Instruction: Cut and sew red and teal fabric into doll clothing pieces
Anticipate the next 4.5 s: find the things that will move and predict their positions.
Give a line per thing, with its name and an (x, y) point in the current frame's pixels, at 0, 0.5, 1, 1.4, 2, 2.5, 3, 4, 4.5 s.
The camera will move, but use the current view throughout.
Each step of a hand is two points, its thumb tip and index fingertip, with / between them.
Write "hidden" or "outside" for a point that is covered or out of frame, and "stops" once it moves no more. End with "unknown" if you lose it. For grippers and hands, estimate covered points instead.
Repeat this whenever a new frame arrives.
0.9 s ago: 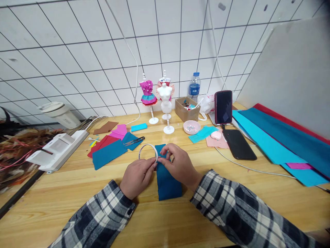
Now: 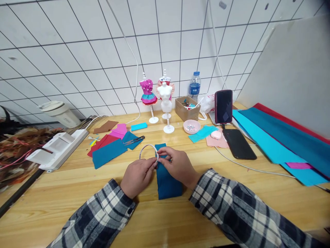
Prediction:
thin white tape roll: (148, 156) (149, 155) (150, 155) (149, 155) (139, 149) stops
left hand: (156, 165)/(158, 161) (156, 164)/(158, 159) (155, 163)/(158, 162) (149, 158)/(150, 162) (151, 158)/(154, 165) (154, 162)/(158, 168) (156, 166)/(163, 163) (156, 166)/(161, 168) (158, 166)/(161, 168)
right hand: (159, 159)/(157, 154) (161, 160)/(159, 155) (161, 156)/(160, 158) (161, 158)/(160, 159) (162, 160)/(162, 161) (163, 156)/(163, 144) (160, 162)/(158, 161) stops

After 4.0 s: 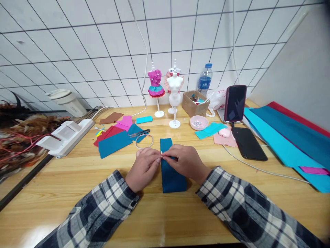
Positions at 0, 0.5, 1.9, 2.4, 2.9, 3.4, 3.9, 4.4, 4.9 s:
small white tape strip: (161, 155) (162, 154) (161, 156) (159, 156) (160, 154) (159, 156) (161, 156) (168, 151) (185, 135)
right hand: (164, 158)/(162, 158) (164, 155)/(164, 156) (163, 156)/(161, 156) (163, 159)/(159, 158) (163, 159)/(161, 158) (162, 160)/(159, 158) (164, 159)/(162, 159) (169, 149)/(169, 150) (185, 133)/(190, 133)

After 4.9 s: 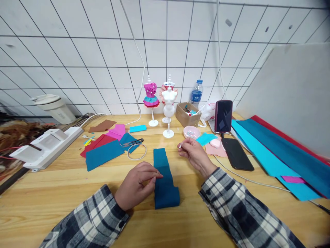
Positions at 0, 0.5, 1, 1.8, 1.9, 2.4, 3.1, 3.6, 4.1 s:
small white tape strip: (179, 146) (193, 109) hidden hidden hidden hidden hidden hidden hidden
left hand: (155, 178)/(164, 179) (157, 176)/(166, 179) (156, 177)/(167, 174) (159, 181)/(166, 181) (159, 178)/(166, 178) (161, 177)/(167, 172) (160, 176)/(166, 172) (161, 167)/(162, 168) (158, 166)/(158, 169)
right hand: (179, 144)/(183, 145) (196, 109)/(194, 108) (185, 138)/(182, 135) (162, 175)/(161, 176) (164, 171)/(163, 173) (185, 152)/(183, 154) (189, 151)/(185, 150) (170, 169)/(162, 165) (166, 175)/(158, 166)

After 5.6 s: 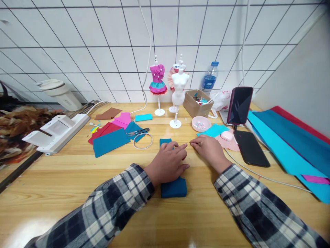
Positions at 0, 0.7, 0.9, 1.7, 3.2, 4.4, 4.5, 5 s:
thin white tape roll: (143, 141) (143, 141) (143, 141) (144, 137) (163, 150) (141, 144) stops
left hand: (187, 168)/(184, 162) (191, 165)/(187, 158) (191, 165)/(185, 161) (145, 144)/(144, 145) (167, 165)/(172, 162) (153, 147)/(151, 143) (164, 156)/(164, 160) (170, 159)/(174, 165)
right hand: (193, 143)/(191, 144) (194, 144)/(192, 142) (198, 144)/(195, 141) (196, 139)/(192, 137) (173, 161)/(172, 159) (176, 156)/(177, 159) (174, 161)/(175, 163) (179, 153)/(178, 149)

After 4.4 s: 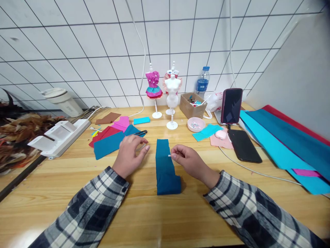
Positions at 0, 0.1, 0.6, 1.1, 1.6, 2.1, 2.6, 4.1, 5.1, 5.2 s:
small white tape strip: (170, 156) (167, 159) (165, 156) (167, 154) (165, 159) (162, 159) (166, 157) (164, 161) (196, 92) (194, 94)
left hand: (150, 147)/(148, 143) (160, 155)/(160, 159) (165, 157)/(170, 163) (166, 165)/(175, 160) (165, 162)/(169, 164) (162, 162)/(168, 164) (165, 163)/(170, 167) (164, 165)/(165, 173) (163, 165)/(171, 165) (162, 165)/(170, 165)
right hand: (171, 155)/(172, 157) (169, 159)/(170, 161) (174, 151)/(173, 147) (170, 160)/(170, 161) (167, 160)/(166, 161) (168, 162)/(163, 161) (169, 161)/(165, 161) (168, 163)/(166, 163) (200, 95)/(197, 93) (200, 95)/(197, 93)

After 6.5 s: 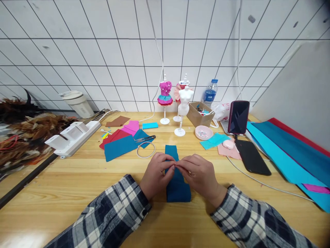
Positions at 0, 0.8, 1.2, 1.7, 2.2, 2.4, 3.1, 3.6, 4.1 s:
left hand: (175, 166)/(180, 167) (178, 170)/(181, 161) (179, 170)/(181, 167) (179, 171)/(182, 168) (187, 175)/(187, 171) (196, 185)/(193, 172) (202, 176)/(197, 167) (200, 178)/(195, 168) (203, 177)/(198, 168)
right hand: (179, 167)/(176, 166) (201, 153)/(199, 154) (201, 154)/(199, 155) (202, 155)/(199, 149) (200, 154)/(200, 149) (199, 157)/(203, 149) (198, 158)/(201, 150) (199, 158)/(204, 152) (198, 158)/(204, 152)

